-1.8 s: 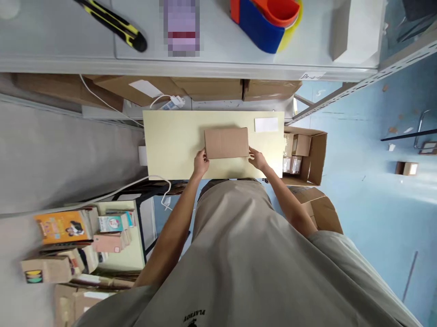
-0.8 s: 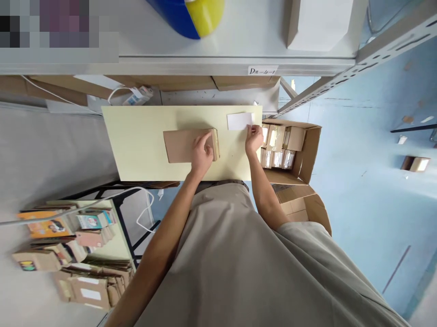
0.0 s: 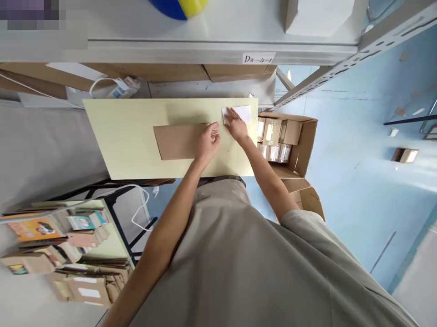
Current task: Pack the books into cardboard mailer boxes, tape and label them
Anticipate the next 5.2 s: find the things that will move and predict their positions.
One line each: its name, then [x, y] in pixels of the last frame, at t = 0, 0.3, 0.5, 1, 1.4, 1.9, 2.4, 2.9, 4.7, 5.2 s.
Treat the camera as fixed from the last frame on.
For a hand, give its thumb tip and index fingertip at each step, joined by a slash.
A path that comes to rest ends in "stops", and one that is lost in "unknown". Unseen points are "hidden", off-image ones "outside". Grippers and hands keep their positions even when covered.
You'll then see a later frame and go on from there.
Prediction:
white adhesive label: [237, 114] [237, 115] [237, 114] [251, 112] [262, 111] [266, 115] [266, 132] [218, 150] [38, 180] [85, 175]
left hand: [218, 134]/[221, 122] [219, 137]/[222, 125] [221, 135]/[224, 123] [250, 124]/[251, 112] [255, 122]/[253, 111] [256, 123]/[253, 109] [251, 131]/[251, 125] [204, 155]/[200, 160] [71, 195]/[70, 193] [91, 157]/[86, 160]
right hand: [221, 123]/[220, 117] [225, 123]/[222, 122] [237, 113]/[233, 114] unknown

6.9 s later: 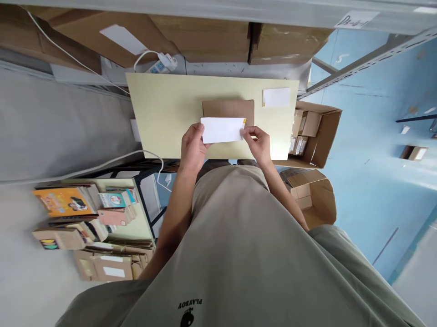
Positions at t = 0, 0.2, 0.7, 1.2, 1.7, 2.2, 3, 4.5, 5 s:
white adhesive label: [223, 130] [227, 128] [227, 120] stops
left hand: [199, 123]/[204, 129] [207, 123]/[209, 128] [214, 113]/[211, 119] [214, 113]/[212, 118] [215, 111]/[212, 118] [215, 113]/[213, 118] [214, 116]/[213, 117] [217, 124]/[208, 116] [216, 126]/[209, 118]
right hand: [241, 127]/[242, 132] [244, 125]/[245, 133] [241, 115]/[243, 125] [243, 116]/[242, 122] [243, 118]/[243, 122] [240, 117]/[241, 119] [224, 117]/[228, 122] [214, 108]/[218, 119] [226, 128]/[230, 124]

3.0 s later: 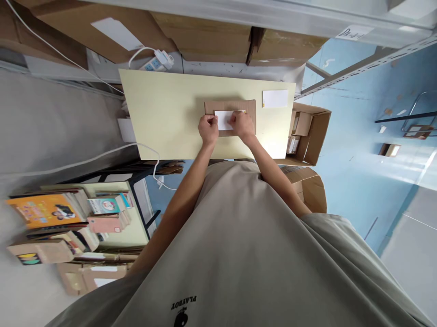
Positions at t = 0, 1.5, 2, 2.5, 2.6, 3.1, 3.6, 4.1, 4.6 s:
small brown cardboard mailer box: [230, 117] [230, 115] [229, 117] [229, 123] [231, 134] [237, 146] [302, 150] [310, 167] [300, 157]
left hand: [215, 116]/[215, 117] [217, 123]/[209, 115] [217, 126]/[210, 118] [215, 143]/[213, 133] [211, 138]/[211, 132] [217, 139]/[214, 144] [282, 143]/[279, 140] [302, 155]/[304, 155] [297, 148]/[298, 147]
right hand: [226, 117]/[229, 122] [216, 108]/[220, 119] [227, 128]/[231, 123] [251, 131]/[259, 130] [256, 136]/[262, 134] [254, 151]/[256, 153] [310, 158]/[303, 158] [307, 179]/[299, 177] [294, 170]/[289, 171]

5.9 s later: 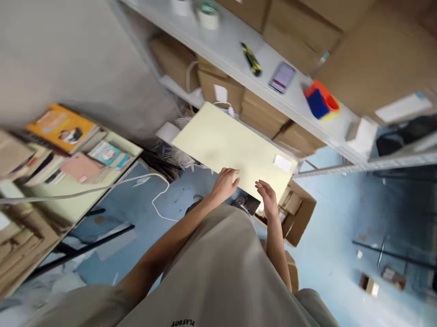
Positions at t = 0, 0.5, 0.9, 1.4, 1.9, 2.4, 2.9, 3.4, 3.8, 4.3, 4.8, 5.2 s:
tan book with colorful semicircles: [11, 153] [11, 153] [11, 153] [11, 153] outside [8, 203] outside [35, 177] [172, 135] [217, 137] [218, 117] [218, 123]
left hand: [238, 178]/[241, 174] [129, 178]/[129, 170] [68, 186]/[69, 181] [26, 186]/[23, 185] [4, 176]/[4, 174] outside outside/[3, 236] outside/[34, 190] [151, 143]/[158, 140] [213, 140]/[215, 142] [219, 133]/[219, 129] [194, 110]/[204, 118]
right hand: [258, 185]/[257, 182] [138, 174]/[149, 169] [63, 171]/[79, 166] [8, 152]/[28, 154] [10, 165]/[13, 162] [16, 197]/[34, 192] outside/[7, 215] [26, 186]/[56, 179] [179, 139]/[189, 142] [227, 134]/[233, 129] [204, 124]/[215, 120] [220, 114]/[219, 119]

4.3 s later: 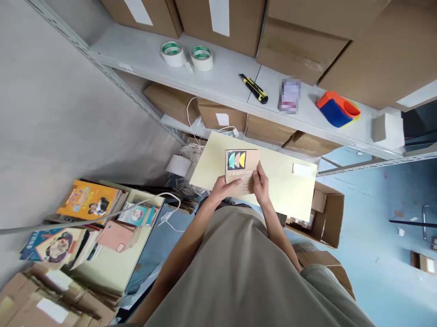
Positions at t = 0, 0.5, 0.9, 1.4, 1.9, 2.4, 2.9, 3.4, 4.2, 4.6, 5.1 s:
tan book with colorful semicircles: [242, 171] [238, 152] [242, 160] [232, 148] [239, 154] [233, 152] [237, 155] [231, 152] [240, 156] [234, 160] [234, 155]
left hand: [243, 180]/[241, 176] [246, 170]/[243, 164] [222, 161]/[226, 159] [230, 157]/[230, 155] [221, 153]/[220, 151] [229, 159]/[228, 158] [223, 157]/[221, 150] [226, 159]/[224, 156] [224, 160]/[222, 155] [213, 158]/[214, 161] [216, 162]/[213, 158]
right hand: [254, 169]/[254, 157] [233, 169]/[238, 157] [248, 158]/[242, 157] [239, 156]/[240, 148] [254, 150]/[247, 155] [248, 151]/[246, 148] [245, 154]/[242, 157] [244, 156]/[243, 151] [248, 153]/[246, 155] [247, 158]/[241, 156] [252, 155]/[248, 155]

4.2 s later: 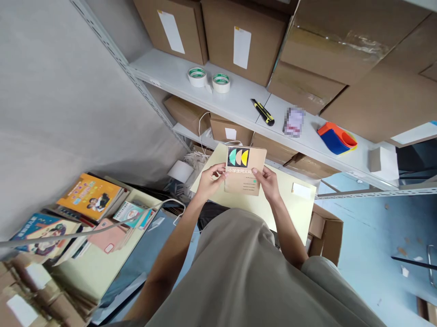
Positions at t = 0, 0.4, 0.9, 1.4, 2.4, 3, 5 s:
tan book with colorful semicircles: [244, 171] [239, 174] [239, 169] [236, 175] [230, 168] [227, 166] hidden
white foam wrapping sheet: hidden hidden hidden hidden hidden [193, 166] [195, 178]
left hand: [230, 172]/[228, 167] [221, 169]/[220, 172] [222, 173]/[220, 169] [223, 167]/[216, 184] [223, 170]/[224, 166] [203, 176]/[207, 171] [201, 190]/[202, 190]
right hand: [253, 169]/[250, 170] [252, 173]/[246, 171] [256, 171]/[252, 170] [251, 168]/[256, 184] [236, 172]/[238, 173] [230, 171]/[232, 168] [202, 180]/[202, 179]

